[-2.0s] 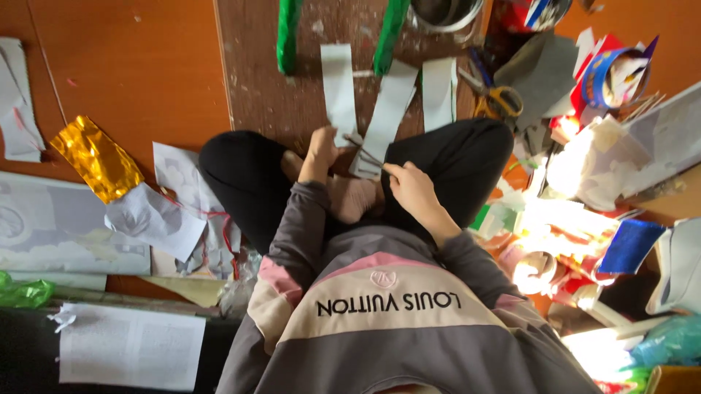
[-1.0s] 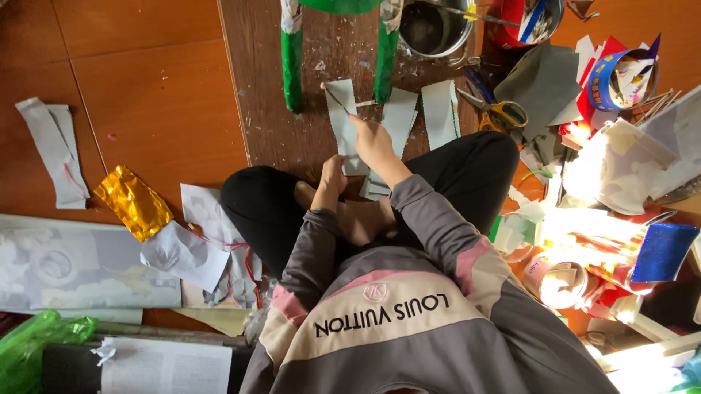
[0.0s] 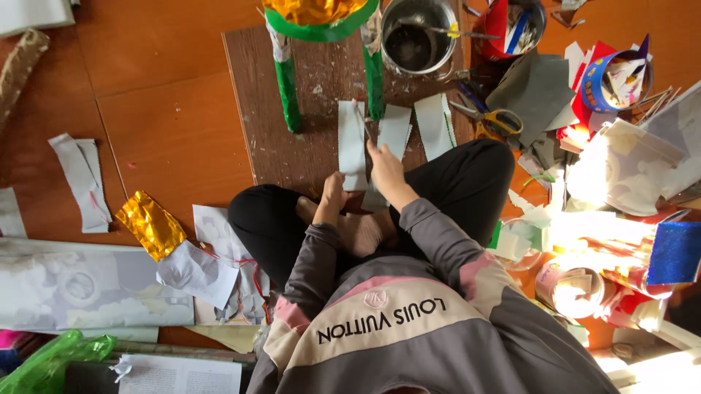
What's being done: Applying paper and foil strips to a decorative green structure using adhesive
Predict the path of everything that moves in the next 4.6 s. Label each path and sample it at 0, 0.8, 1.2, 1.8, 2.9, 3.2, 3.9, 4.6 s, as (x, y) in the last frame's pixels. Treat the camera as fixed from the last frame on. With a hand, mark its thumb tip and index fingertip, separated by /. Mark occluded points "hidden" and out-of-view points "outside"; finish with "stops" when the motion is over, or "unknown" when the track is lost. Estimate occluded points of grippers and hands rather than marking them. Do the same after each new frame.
thin glue stick: (363, 124) hidden hidden (447, 68) stops
green strip with white back: (352, 144) (343, 148) (343, 149) outside outside outside outside hidden
left hand: (348, 169)/(346, 170) (329, 146)/(337, 143) (329, 153)/(316, 131) outside outside outside outside (372, 171)/(354, 165)
right hand: (377, 159)/(369, 142) (369, 139)/(363, 133) (362, 141)/(360, 146) unknown

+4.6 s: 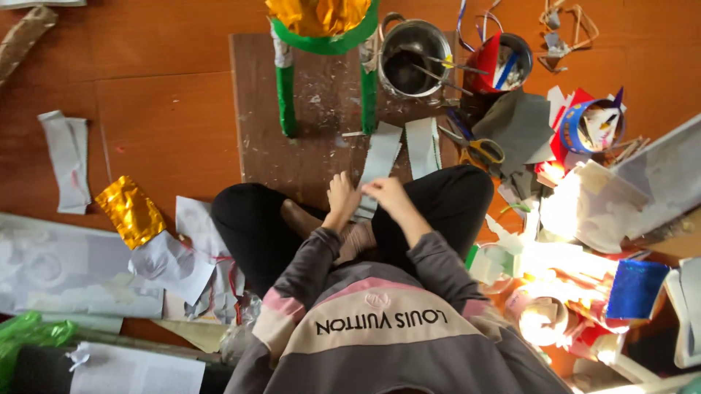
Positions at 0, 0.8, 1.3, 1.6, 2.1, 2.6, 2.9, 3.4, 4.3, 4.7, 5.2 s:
thin glue stick: (436, 77) (434, 64) (418, 103) (408, 140) (331, 149) (350, 202) (358, 207) (362, 175) (343, 141) (354, 145) (392, 107)
green strip with white back: (380, 162) (373, 154) (361, 169) (336, 171) (330, 157) (336, 152) (330, 151) (326, 152) (334, 158) stops
left hand: (363, 183)/(347, 175) (352, 179)/(348, 172) (342, 181)/(339, 168) (328, 178)/(331, 178) (340, 182)/(337, 178) (346, 176)/(342, 179) (339, 173)/(340, 177) (351, 186)/(335, 173) (343, 186)/(331, 184) (332, 193)/(334, 179) (328, 179)/(326, 176)
right hand: (360, 186)/(363, 187) (434, 103)/(434, 101) (434, 135)/(428, 132) (423, 180)/(417, 164) (363, 169)/(352, 156) (376, 227)/(371, 214) (381, 229)/(377, 221) (381, 206)/(376, 196) (359, 173)/(353, 154) (366, 177)/(363, 155) (415, 160)/(413, 147)

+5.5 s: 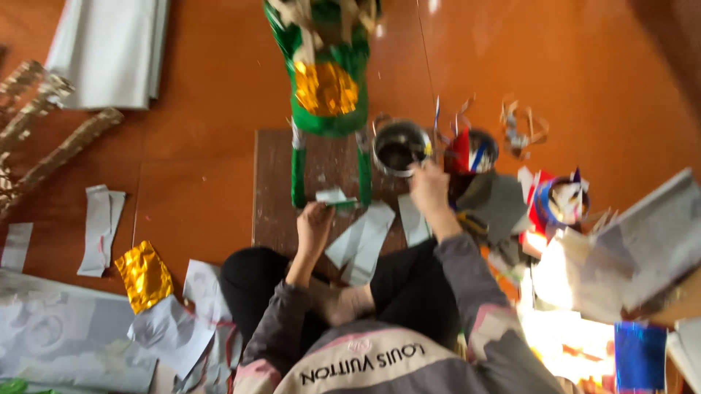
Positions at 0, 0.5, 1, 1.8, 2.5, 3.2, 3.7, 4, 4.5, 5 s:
thin glue stick: (433, 149) (433, 149) (433, 149) (433, 149) (433, 149) (433, 149) (433, 149) (437, 148) (412, 152) (409, 200)
green strip with white back: (334, 199) (346, 201) outside outside outside hidden hidden hidden hidden hidden
green strip with white back: (359, 233) (359, 233) (359, 233) (359, 233) (359, 233) (359, 233) (359, 233) (359, 233) (366, 221) (355, 225)
left hand: (333, 208)/(329, 207) (337, 215)/(330, 201) outside outside outside (274, 78)/(267, 54) (347, 248)/(338, 235) (351, 246)/(338, 234) (348, 249)/(338, 238) (332, 245)/(328, 242)
right hand: (408, 181)/(409, 175) (374, 183)/(369, 184) outside outside/(383, 8) outside (400, 71)/(409, 52) (391, 219)/(388, 227) (433, 164)/(424, 144) (413, 154)/(417, 157) (417, 214)/(412, 220)

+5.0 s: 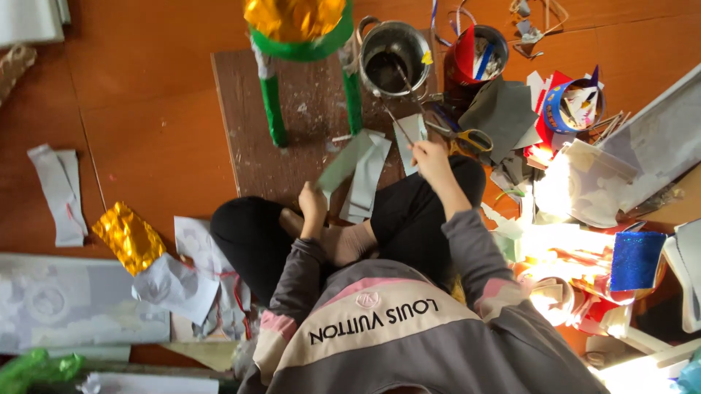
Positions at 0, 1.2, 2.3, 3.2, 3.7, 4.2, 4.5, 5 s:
thin glue stick: (402, 130) (342, 200) (329, 161) (395, 120) (399, 91) stops
green strip with white back: (342, 166) (320, 164) (314, 159) (318, 162) (318, 176) (262, 189) (281, 118) outside
left hand: (319, 187)/(314, 183) (334, 198)/(325, 194) (321, 184)/(318, 186) (323, 187)/(325, 184) (311, 182)/(317, 179) (280, 173)/(284, 141) (203, 137)/(180, 114) outside
right hand: (412, 148)/(407, 156) (365, 221)/(356, 210) (340, 170)/(332, 163) (399, 149)/(396, 138) (336, 202)/(325, 179) (322, 180)/(315, 178) (392, 111)/(385, 117) outside

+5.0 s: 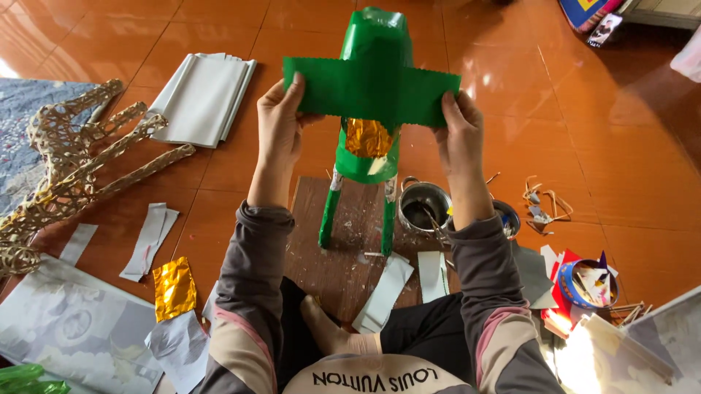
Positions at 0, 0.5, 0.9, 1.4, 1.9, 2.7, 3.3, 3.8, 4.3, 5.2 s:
thin glue stick: (435, 223) (435, 223) (435, 223) (435, 223) (435, 223) (435, 223) (435, 223) (434, 217) (429, 229) (417, 255)
green strip with white back: (384, 291) (384, 291) (384, 291) (384, 291) (384, 291) (384, 291) (384, 291) (384, 291) (388, 292) (358, 276)
left hand: (299, 77)/(306, 93) (319, 59)/(324, 83) (334, 54)/(344, 70) (336, 59)/(345, 78) (348, 70)/(340, 50) (358, 135)/(350, 121) (368, 298)/(362, 290) (372, 306)/(367, 296) (372, 302)/(367, 301) (346, 286)/(342, 286)
right hand: (446, 94)/(440, 95) (444, 84)/(433, 85) (428, 72)/(413, 71) (425, 73)/(413, 89) (404, 93)/(422, 71) (404, 131)/(397, 115) (372, 299)/(371, 295) (438, 242)/(435, 230) (453, 232)/(452, 233) (423, 286)/(416, 283)

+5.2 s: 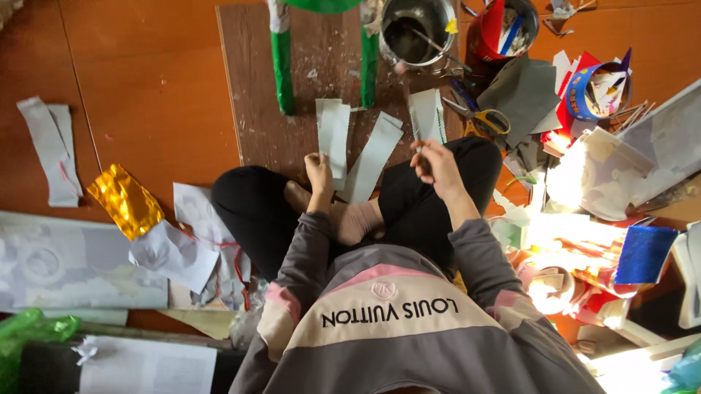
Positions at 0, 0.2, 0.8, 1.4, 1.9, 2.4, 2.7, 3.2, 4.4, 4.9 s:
thin glue stick: (412, 109) (363, 145) (358, 170) (344, 183) (343, 146) (354, 164) (365, 155) (326, 130) (340, 137) (383, 96)
green strip with white back: (336, 140) (338, 140) (339, 137) (332, 132) (338, 139) (339, 169) (325, 145) (310, 102) (318, 111) (326, 119)
green strip with white back: (325, 134) (322, 136) (318, 132) (306, 122) (331, 171) stops
left hand: (324, 154)/(320, 154) (328, 154)/(324, 153) (337, 159)/(333, 157) (331, 151)/(331, 147) (332, 160)/(332, 158) (319, 136)/(321, 137) (298, 114)/(297, 110) (307, 115)/(293, 77) (311, 129)/(294, 77) (318, 131)/(309, 77)
right hand: (421, 147)/(411, 144) (389, 166)/(381, 155) (383, 193)/(374, 183) (374, 209)/(367, 200) (350, 170)/(357, 172) (362, 201)/(370, 201) (373, 189)/(374, 184) (363, 167)/(352, 147) (389, 165)/(371, 149) (413, 144)/(405, 121)

